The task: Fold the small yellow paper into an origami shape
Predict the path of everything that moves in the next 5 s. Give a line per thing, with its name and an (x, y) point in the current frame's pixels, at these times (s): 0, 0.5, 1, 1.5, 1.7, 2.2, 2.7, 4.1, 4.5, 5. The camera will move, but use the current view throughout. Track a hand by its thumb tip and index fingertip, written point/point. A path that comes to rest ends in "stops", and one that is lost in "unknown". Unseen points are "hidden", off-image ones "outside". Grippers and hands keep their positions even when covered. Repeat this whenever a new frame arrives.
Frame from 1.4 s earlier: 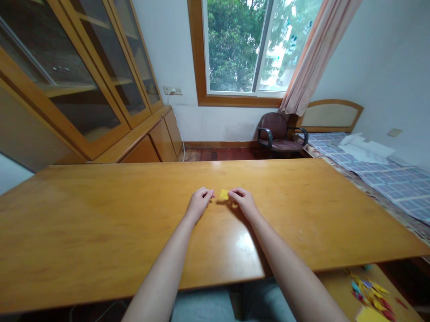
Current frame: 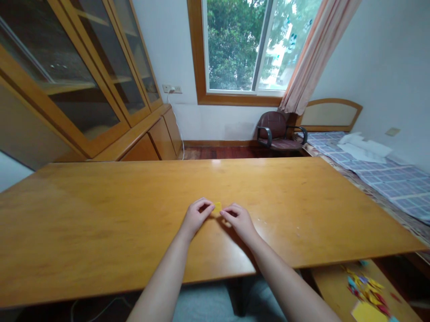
small yellow folded paper: (218, 207) (220, 212) (222, 194) (220, 186) (219, 186) (222, 189) stops
left hand: (213, 206)/(213, 211) (218, 208)/(218, 212) (223, 200)/(221, 203) (219, 186)/(217, 190) (217, 185)/(216, 191) (219, 188)/(217, 195) (223, 192)/(220, 196) (222, 191)/(222, 187) (219, 187)/(219, 187) (219, 187)/(220, 187)
right hand: (221, 212)/(221, 215) (222, 210)/(222, 213) (227, 193)/(226, 198) (225, 188)/(224, 193) (225, 191)/(223, 193) (226, 193)/(226, 192) (228, 193)/(228, 189) (228, 193)/(229, 184) (227, 193)/(228, 183) (228, 192)/(226, 185)

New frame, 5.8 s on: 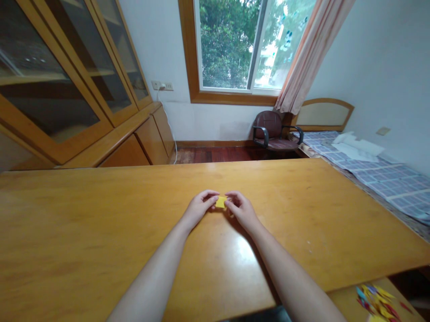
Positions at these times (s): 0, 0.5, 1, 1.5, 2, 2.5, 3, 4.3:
right hand: (226, 202)/(226, 197) (227, 201)/(226, 196) (227, 201)/(226, 199) (227, 200)/(224, 203) (228, 198)/(226, 203) (227, 199)/(224, 203) stops

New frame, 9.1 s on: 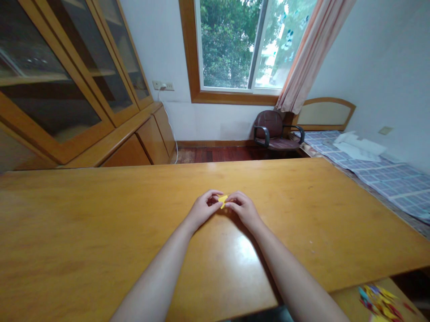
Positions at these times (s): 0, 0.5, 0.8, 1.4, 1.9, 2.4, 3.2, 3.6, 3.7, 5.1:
right hand: (226, 205)/(227, 205) (229, 201)/(230, 203) (229, 201)/(229, 201) (230, 201)/(228, 199) (229, 200)/(229, 203) (230, 199)/(230, 202) (229, 200)/(229, 202) (230, 199)/(230, 197) (231, 199)/(232, 196) (228, 201)/(229, 200)

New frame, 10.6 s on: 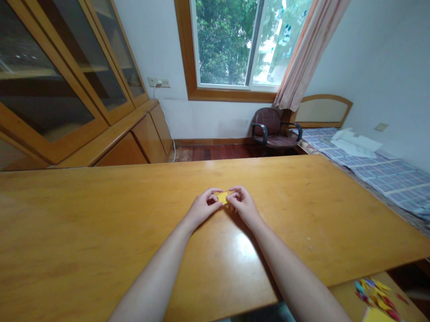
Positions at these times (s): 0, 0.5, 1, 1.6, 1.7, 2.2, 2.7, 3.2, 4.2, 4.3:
left hand: (223, 204)/(223, 194) (218, 197)/(217, 189) (220, 201)/(219, 190) (218, 198)/(216, 188) (217, 198)/(216, 188) (219, 199)/(219, 190) (220, 200)/(220, 192) (220, 200)/(220, 192) (220, 198)/(218, 187) (220, 197)/(217, 186)

